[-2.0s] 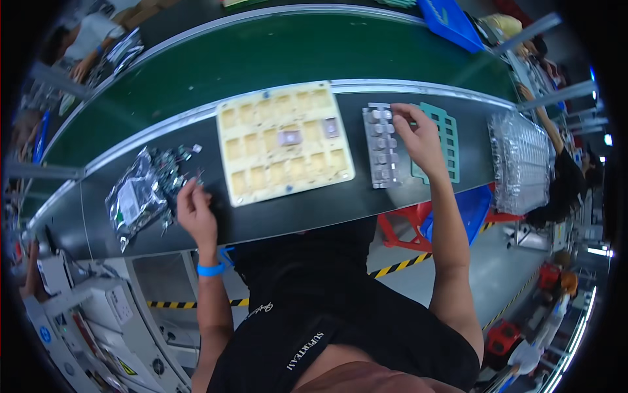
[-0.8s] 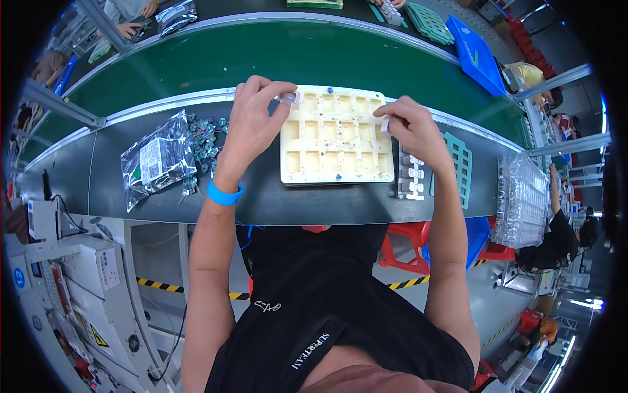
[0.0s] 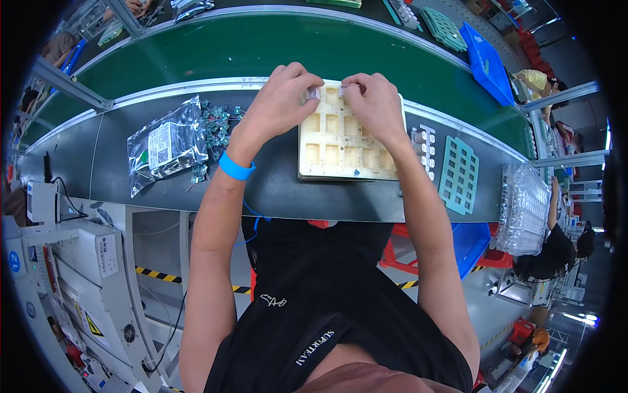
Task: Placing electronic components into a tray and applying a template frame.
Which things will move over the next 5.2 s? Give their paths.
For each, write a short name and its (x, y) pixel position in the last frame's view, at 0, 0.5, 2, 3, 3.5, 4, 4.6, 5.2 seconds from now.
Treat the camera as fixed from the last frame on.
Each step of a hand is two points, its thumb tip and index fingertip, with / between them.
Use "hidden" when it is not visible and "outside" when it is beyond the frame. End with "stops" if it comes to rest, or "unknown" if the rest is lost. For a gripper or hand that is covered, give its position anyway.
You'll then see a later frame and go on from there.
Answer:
notched metal component holder: (423, 157) (423, 157) (423, 157) (423, 157) (423, 157) (421, 164) (420, 163) (413, 172)
left hand: (312, 99)/(317, 83) (311, 100)/(311, 82) (323, 106)/(311, 94) (321, 101)/(322, 75) (324, 99)/(325, 85) (413, 155)/(426, 132) (382, 214)/(386, 202) (391, 205)/(396, 192)
right hand: (353, 86)/(350, 82) (338, 102)/(334, 84) (401, 146)/(400, 127) (437, 187)/(441, 171) (429, 172)/(438, 163) (419, 136)/(423, 136) (410, 148)/(433, 133) (408, 163)/(430, 145)

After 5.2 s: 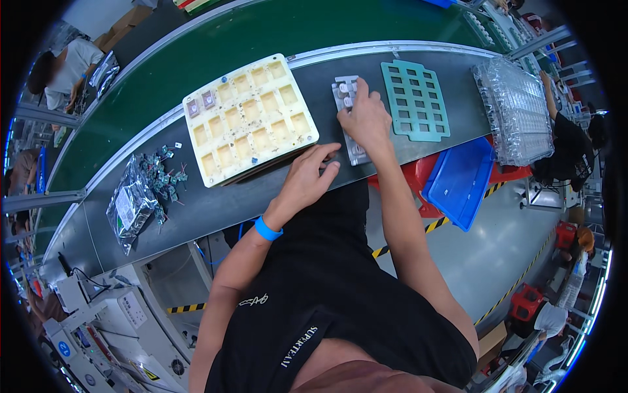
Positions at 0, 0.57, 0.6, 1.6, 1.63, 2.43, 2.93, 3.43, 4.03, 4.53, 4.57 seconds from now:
small pink component: hidden hidden hidden (352, 81) (347, 76) (234, 80) (241, 82) stops
small pink component: hidden hidden hidden hidden hidden hidden hidden hidden (379, 114) (279, 66) (278, 68)
notched metal component holder: (352, 120) (352, 135) (355, 136) (363, 129) (364, 130) (356, 145) (356, 145) (356, 145) (356, 141) (347, 146) (347, 146)
left hand: (337, 166)/(338, 150) (362, 180)/(358, 167) (363, 177)/(359, 166) (371, 173)/(369, 171) (370, 174)/(369, 171) (219, 76)/(221, 73) (229, 78)/(229, 79) (321, 135)/(320, 128) (356, 162)/(349, 155) (259, 53)/(259, 55) (258, 52)/(258, 53)
right hand: (346, 112)/(363, 82) (371, 173)/(375, 165) (371, 174)/(375, 167) (368, 81)/(370, 69) (364, 76)/(365, 64) (243, 68)/(244, 66) (259, 63)/(264, 58) (372, 139)/(376, 139) (387, 113)/(384, 104) (280, 56)/(283, 52) (279, 56)/(282, 53)

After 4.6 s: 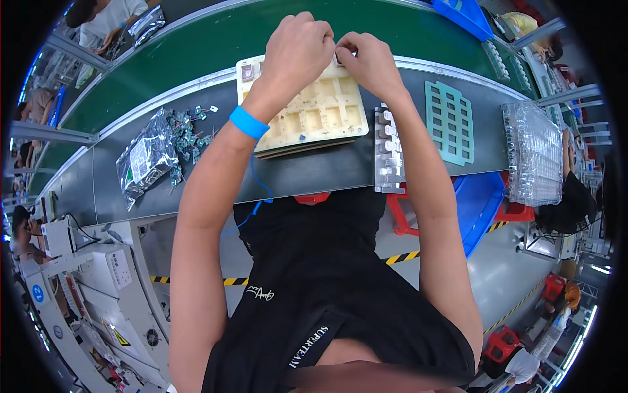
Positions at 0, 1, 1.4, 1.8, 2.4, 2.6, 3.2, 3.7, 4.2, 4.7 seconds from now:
small pink component: hidden hidden hidden (354, 153) (259, 89) (255, 93) (255, 95) (255, 97) (250, 99) (250, 99)
small pink component: hidden hidden (402, 150) (403, 148) (423, 124) (340, 93) (268, 93) stops
left hand: (327, 39)/(326, 39) (400, 156)/(398, 148) (390, 154)/(384, 147) (341, 156)/(346, 137) (257, 93)/(259, 85) (254, 94)/(256, 89) (254, 92)/(256, 87) (248, 93)/(245, 81) (377, 168)/(382, 155) (397, 144)/(395, 133)
right hand: (341, 49)/(343, 47) (395, 137)/(400, 135) (402, 148)/(403, 148) (404, 150)/(406, 145) (428, 126)/(425, 117) (351, 91)/(347, 78) (275, 83)/(277, 80) (277, 85)/(275, 84) (407, 129)/(409, 128) (401, 136)/(400, 131)

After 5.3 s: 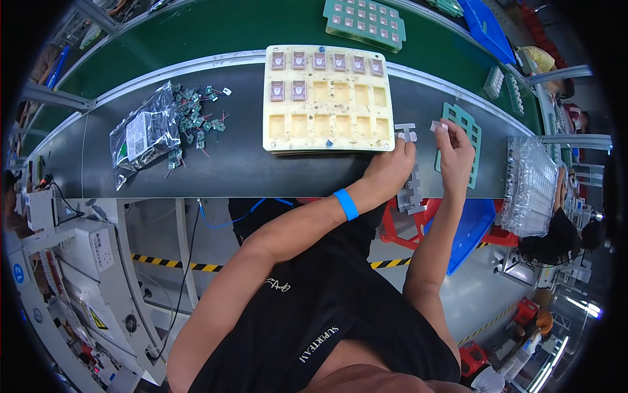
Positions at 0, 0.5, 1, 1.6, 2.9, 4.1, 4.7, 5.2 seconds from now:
small pink component: (438, 127) (373, 89) (342, 93) stops
small pink component: hidden hidden hidden hidden (397, 162) (402, 179) (398, 193) (390, 194)
notched metal component holder: (408, 169) (407, 178) (397, 180) (403, 175) (399, 159) (398, 158) (399, 160) (407, 176)
left hand: (399, 162)/(404, 152) (398, 168)/(403, 159) (387, 169)/(398, 155) (391, 166)/(398, 158) (390, 166)/(390, 157) (388, 181)/(388, 162) (383, 193)/(387, 174) (373, 190)/(380, 170)
right hand: (437, 128)/(437, 123) (378, 93)/(381, 79) (343, 81)/(343, 77) (394, 117)/(397, 104) (394, 180)/(410, 171) (395, 178)/(407, 173) (400, 178)/(412, 168) (383, 207)/(397, 177)

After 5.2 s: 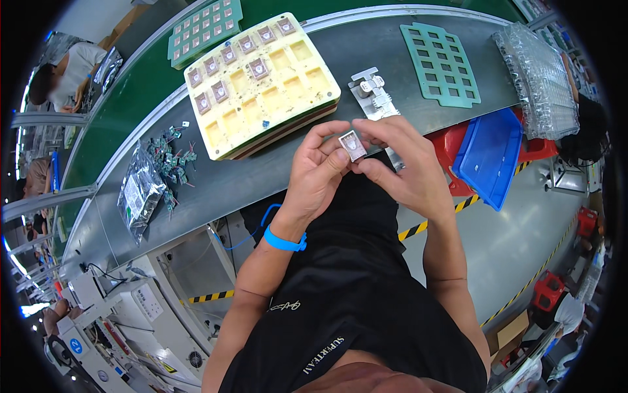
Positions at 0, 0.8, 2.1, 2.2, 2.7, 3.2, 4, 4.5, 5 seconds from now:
small pink component: (353, 145) (332, 158) (281, 58) stops
small pink component: hidden hidden hidden hidden hidden (382, 78) (305, 46) (300, 49) (300, 49)
small pink component: hidden hidden hidden hidden hidden (369, 86) (296, 178) (238, 76) hidden
notched metal component holder: (381, 113) (381, 113) (381, 113) (381, 113) (383, 122) (388, 119) (379, 127) (379, 127) (380, 111)
left hand: (345, 149)/(348, 125) (332, 162)/(326, 144) (292, 158)/(298, 152) (289, 158)/(297, 153) (371, 136)/(378, 114) (369, 103)/(370, 91) (280, 169)/(278, 156) (225, 65)/(227, 62) (237, 68)/(236, 68)
right hand: (364, 164)/(360, 123) (346, 171)/(336, 142) (295, 60)/(293, 43) (307, 57)/(307, 39) (386, 79)/(387, 82) (387, 79)/(384, 78) (305, 40)/(306, 36) (353, 71)/(346, 45) (385, 136)/(401, 102)

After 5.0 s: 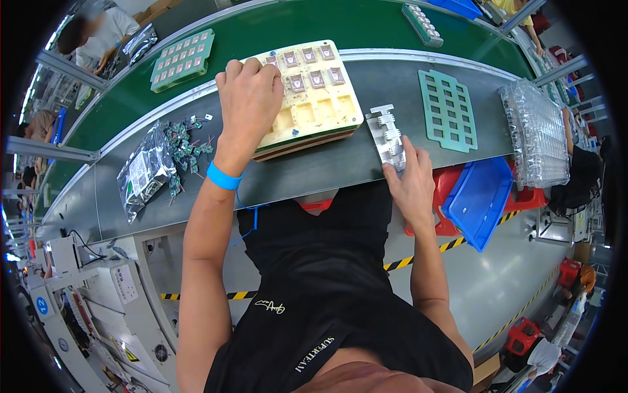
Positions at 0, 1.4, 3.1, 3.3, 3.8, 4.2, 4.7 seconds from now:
notched metal component holder: (390, 143) (491, 113) stops
notched metal component holder: (422, 25) (407, 22) (392, 142) (392, 142) (398, 139) stops
narrow green strip: hidden hidden (373, 134) (373, 133) (377, 143) (412, 126) (496, 116)
narrow green strip: hidden hidden (400, 143) (401, 143) (426, 135) (415, 125) (497, 116)
left hand: (276, 78)/(274, 78) (336, 94)/(342, 81) (387, 162)/(373, 154) (383, 163)/(371, 155) (380, 174)/(371, 160) (410, 163)/(413, 148) (330, 170)/(333, 160)
right hand: (388, 167)/(407, 139) (404, 34)/(419, 28) (407, 162)/(400, 161) (407, 162)/(400, 160) (426, 167)/(424, 159) (430, 171)/(438, 150) (495, 133)/(499, 130)

